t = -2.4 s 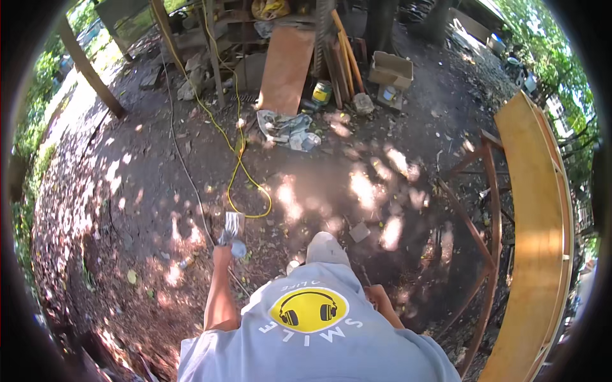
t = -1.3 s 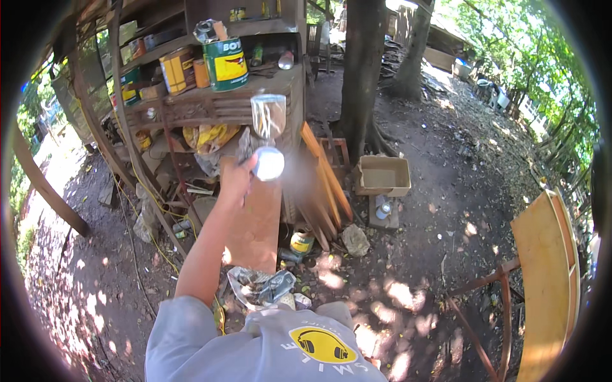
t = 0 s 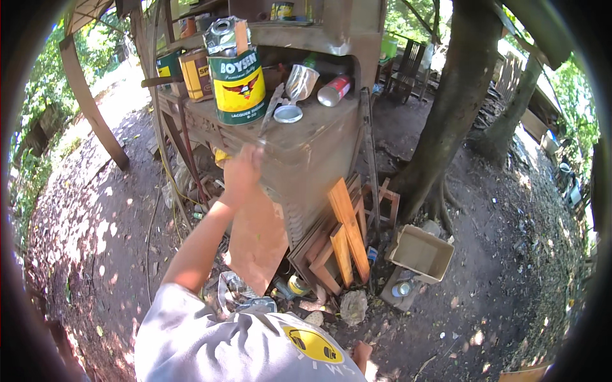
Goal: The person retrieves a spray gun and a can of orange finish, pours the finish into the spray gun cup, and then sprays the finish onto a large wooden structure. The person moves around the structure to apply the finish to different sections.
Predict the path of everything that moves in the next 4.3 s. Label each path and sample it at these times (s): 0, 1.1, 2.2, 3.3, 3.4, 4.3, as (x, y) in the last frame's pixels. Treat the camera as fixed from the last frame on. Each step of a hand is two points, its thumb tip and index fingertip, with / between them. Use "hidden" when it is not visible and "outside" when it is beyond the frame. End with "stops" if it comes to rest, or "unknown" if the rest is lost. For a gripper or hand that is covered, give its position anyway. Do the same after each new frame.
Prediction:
long air hose with metal coupler: hidden (303, 326) (242, 290) hidden hidden hidden
yellow extension cord: hidden (179, 300) (157, 163) (165, 166) stops
left hand: (261, 152)/(253, 154) (180, 310)/(178, 316) (171, 164)/(174, 169) (167, 55)/(163, 53) (171, 49)/(168, 48) (175, 79)/(172, 71)
right hand: (358, 343)/(356, 345) (320, 298)/(319, 302) (238, 288)/(240, 293) (225, 325)/(230, 332) (227, 324)/(231, 330) (232, 322)/(233, 326)

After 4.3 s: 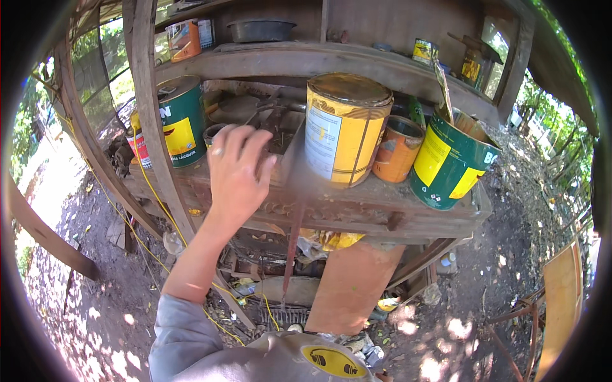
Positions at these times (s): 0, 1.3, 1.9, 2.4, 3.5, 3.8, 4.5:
long air hose with metal coupler: hidden (460, 344) (457, 345) (430, 333) (405, 349) (409, 348) (403, 345)
left hand: (269, 157)/(266, 138) (261, 104)/(271, 91) (263, 132)/(262, 110) (425, 327)/(427, 321) (392, 348)/(394, 348) (394, 346)/(399, 347) (344, 317)/(344, 314)
right hand: (378, 369)/(378, 371) (459, 328)/(464, 323) (454, 328)/(460, 323) (418, 336)/(429, 323) (400, 358)/(408, 351) (403, 358)/(413, 344) (398, 342)/(401, 333)

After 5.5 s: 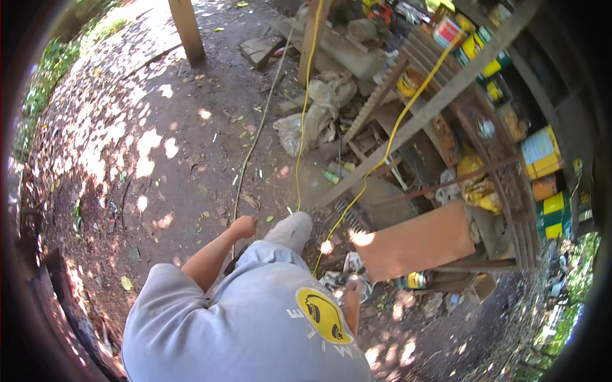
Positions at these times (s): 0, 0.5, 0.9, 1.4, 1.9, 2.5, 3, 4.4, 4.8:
long air hose with metal coupler: (245, 167) (244, 146) (236, 103) (240, 94) (244, 85) (256, 89) (240, 60) (246, 19) (242, 22)
left hand: (252, 226)/(250, 226) (176, 212)/(176, 212) (155, 179)/(156, 181) (143, 166)/(141, 169) (167, 80)/(165, 82) (222, 31)/(221, 33) outside/(290, 0) (306, 12)/(305, 14) (284, 14)/(286, 14)
right hand: (348, 284)/(349, 283) (315, 271)/(316, 270) (254, 171)/(259, 176) (239, 137)/(242, 139) (243, 102)/(242, 106) (242, 97)/(242, 103) (237, 57)/(239, 61) (231, 11)/(232, 14) (232, 16)/(232, 20)

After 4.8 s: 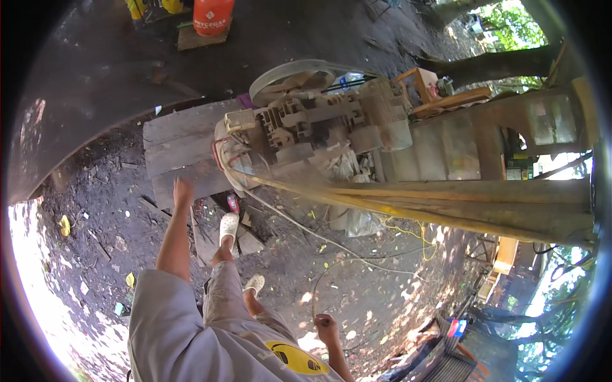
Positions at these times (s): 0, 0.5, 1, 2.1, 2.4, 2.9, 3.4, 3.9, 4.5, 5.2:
long air hose with metal coupler: (316, 301) (329, 306) (345, 356) (339, 372) (339, 373) (339, 375) (348, 379) (358, 358) (375, 291) (429, 271)
small thin metal pin: hidden hidden (341, 354) hidden hidden hidden hidden (358, 344) hidden hidden
left hand: (187, 183)/(184, 178) (278, 255)/(276, 254) (337, 356)/(338, 353) (333, 372)/(333, 371) (333, 373)/(333, 372) (331, 374)/(331, 374) (340, 378)/(342, 377) (354, 346)/(351, 343) (326, 270)/(324, 265) (413, 258)/(412, 254)
right hand: (315, 320)/(317, 316) (322, 306)/(330, 301) (341, 358)/(347, 352) (336, 376)/(342, 370) (336, 376)/(342, 371) (335, 379)/(342, 374) outside/(352, 378) (355, 360)/(360, 355) (351, 351)/(346, 352) (375, 325)/(371, 325)

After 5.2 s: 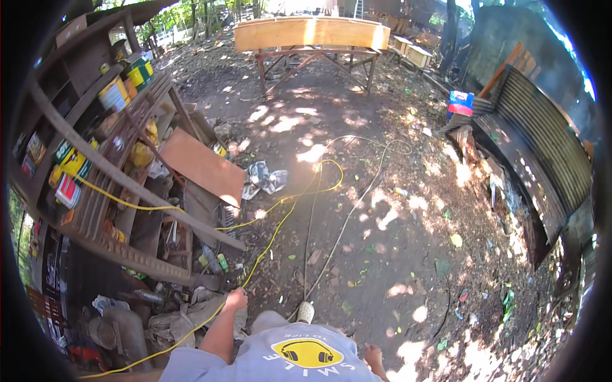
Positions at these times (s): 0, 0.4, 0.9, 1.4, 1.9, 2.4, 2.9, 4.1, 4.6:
metal spray gun with cup: hidden hidden hidden hidden hidden hidden hidden (146, 71) (131, 83)
long air hose with metal coupler: (311, 224) (345, 207) (355, 174) (368, 141) (320, 119) (314, 114) (340, 118) (318, 104) (291, 89)
left hand: (245, 297)/(244, 291) (244, 277)/(244, 275) (255, 204)/(255, 204) (232, 224)/(232, 226) (117, 165)/(117, 170) (94, 163)/(91, 169) (104, 143)/(101, 147) (154, 72)/(149, 80) (138, 86)/(133, 92)
right hand: (367, 344)/(368, 344) (380, 265)/(381, 267) (357, 223)/(359, 225) (347, 170)/(348, 172) (324, 166)/(324, 166) (312, 163)/(312, 163) (313, 166)/(312, 166) (312, 118)/(314, 121) (295, 107)/(297, 108)

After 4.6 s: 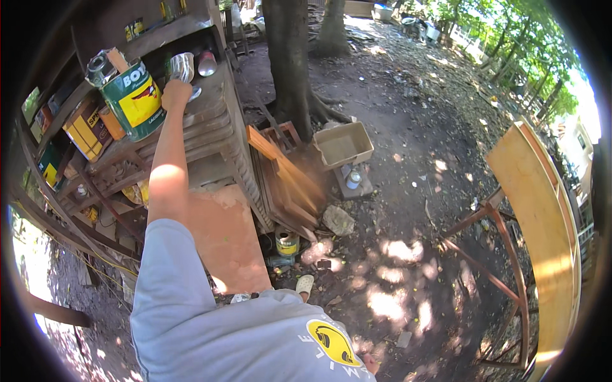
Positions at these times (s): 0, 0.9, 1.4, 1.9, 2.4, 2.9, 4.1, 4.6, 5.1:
metal spray gun with cup: (180, 71) (339, 137) (454, 167) (499, 189) (503, 208) (476, 201) (485, 292) (472, 301) (488, 293)
long air hose with metal coupler: (376, 365) (409, 262) (441, 281) (462, 278) (449, 292) (440, 283) (420, 334) (432, 327) (450, 316)
left hand: (181, 88)/(175, 90) (342, 170)/(339, 173) (457, 192)/(456, 196) (494, 224)/(497, 217) (493, 231)/(497, 229) (469, 243)/(466, 237) (410, 292)/(409, 278) (452, 298)/(454, 296) (438, 323)/(442, 322)
right hand: (368, 354)/(364, 359) (407, 266)/(406, 258) (435, 261)/(438, 251) (461, 274)/(456, 266) (463, 274)/(444, 266) (446, 271)/(438, 262) (464, 302)/(461, 304) (452, 312)/(456, 308) (468, 301)/(460, 295)

